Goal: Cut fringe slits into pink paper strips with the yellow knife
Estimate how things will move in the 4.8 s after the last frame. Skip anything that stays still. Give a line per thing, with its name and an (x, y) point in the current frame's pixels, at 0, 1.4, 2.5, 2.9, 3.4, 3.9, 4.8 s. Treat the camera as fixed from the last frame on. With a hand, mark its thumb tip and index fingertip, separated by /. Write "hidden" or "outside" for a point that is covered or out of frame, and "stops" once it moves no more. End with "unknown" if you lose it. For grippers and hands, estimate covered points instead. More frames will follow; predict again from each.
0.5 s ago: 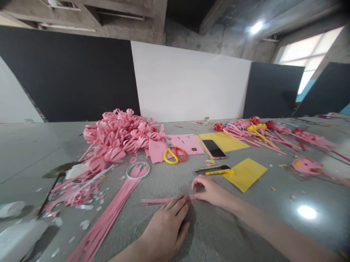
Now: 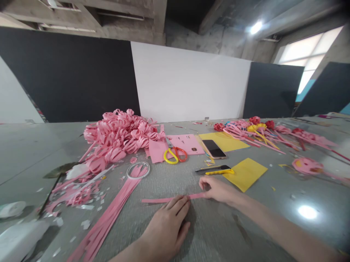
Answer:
pink paper strip: (175, 199) (178, 204) (171, 201) (172, 201) (168, 203) stops
left hand: (187, 224)/(195, 204) (175, 227)/(193, 219) (171, 200)/(179, 205) (164, 202)/(172, 206) (146, 215)/(153, 213) (166, 214)/(174, 208) (181, 217)/(192, 209)
right hand: (206, 196)/(204, 191) (194, 197)/(183, 191) (191, 202)/(181, 200) (191, 202)/(184, 202) (196, 199)/(192, 202) (196, 199)/(193, 201) (218, 170)/(210, 164)

